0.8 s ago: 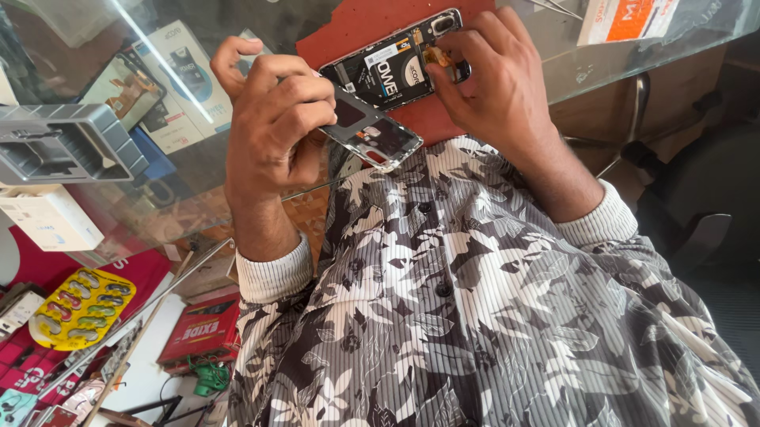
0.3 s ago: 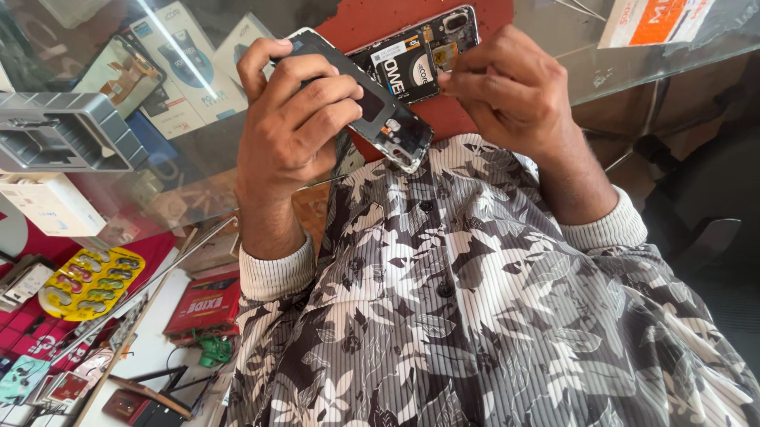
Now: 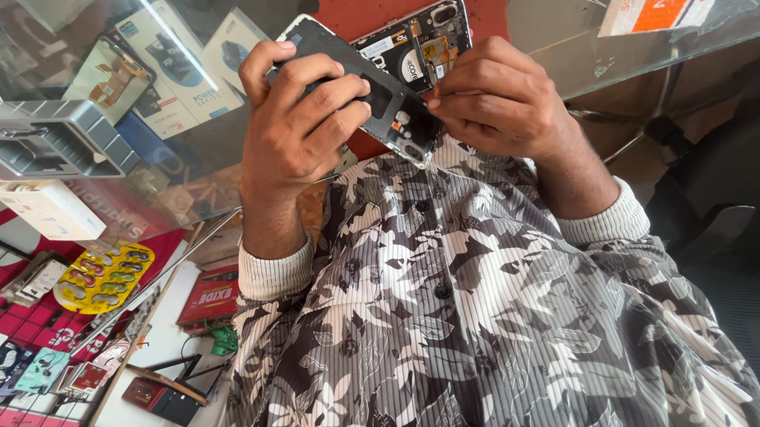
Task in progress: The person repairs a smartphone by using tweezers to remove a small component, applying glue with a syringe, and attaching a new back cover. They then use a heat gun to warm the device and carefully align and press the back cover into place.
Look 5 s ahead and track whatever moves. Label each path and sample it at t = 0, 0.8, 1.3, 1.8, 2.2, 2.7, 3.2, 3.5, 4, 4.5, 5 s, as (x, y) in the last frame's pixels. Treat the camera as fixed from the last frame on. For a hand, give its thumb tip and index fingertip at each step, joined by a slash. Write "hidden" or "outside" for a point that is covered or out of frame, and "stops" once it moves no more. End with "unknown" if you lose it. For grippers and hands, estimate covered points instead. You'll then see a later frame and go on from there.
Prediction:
phone back cover with black inner side: (354, 89) (351, 82) (339, 104) (334, 105) (331, 109) (329, 107) (363, 88) (362, 75) (366, 77) stops
left hand: (341, 107)/(360, 105) (346, 98)/(363, 96) (324, 103)/(349, 99) (315, 111)/(339, 102) (311, 120)/(337, 109) (308, 110)/(337, 109) (361, 104)/(369, 102) (357, 97)/(365, 93) (363, 114)/(377, 100) stops
right hand: (432, 103)/(437, 104) (478, 49)/(475, 50) (443, 64)/(440, 58) (456, 83)/(441, 59) (460, 66)/(449, 66) (449, 61)/(437, 54) (446, 84)/(460, 74) (436, 96)/(454, 93) (434, 100)/(447, 104) (431, 122)/(434, 110) (441, 101)/(449, 104)

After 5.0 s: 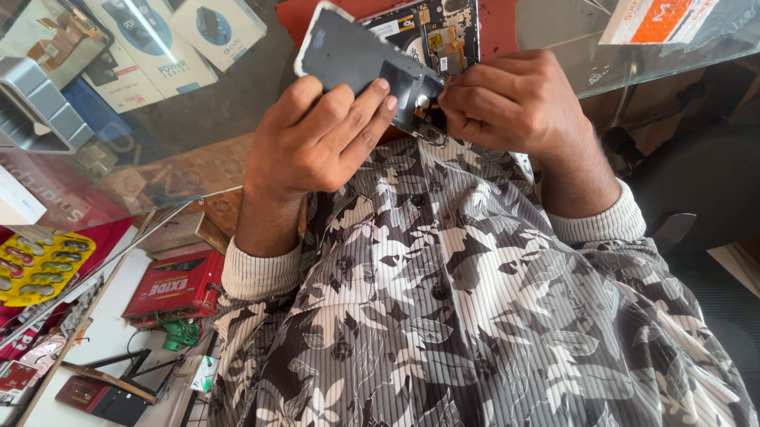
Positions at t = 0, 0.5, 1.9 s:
phone back cover with black inner side: (373, 70) (382, 87) (504, 51)
left hand: (372, 103)/(386, 90) (374, 112)/(378, 102) (461, 122)/(436, 39)
right hand: (448, 96)/(457, 101) (458, 82)/(467, 85) (507, 73)/(506, 48)

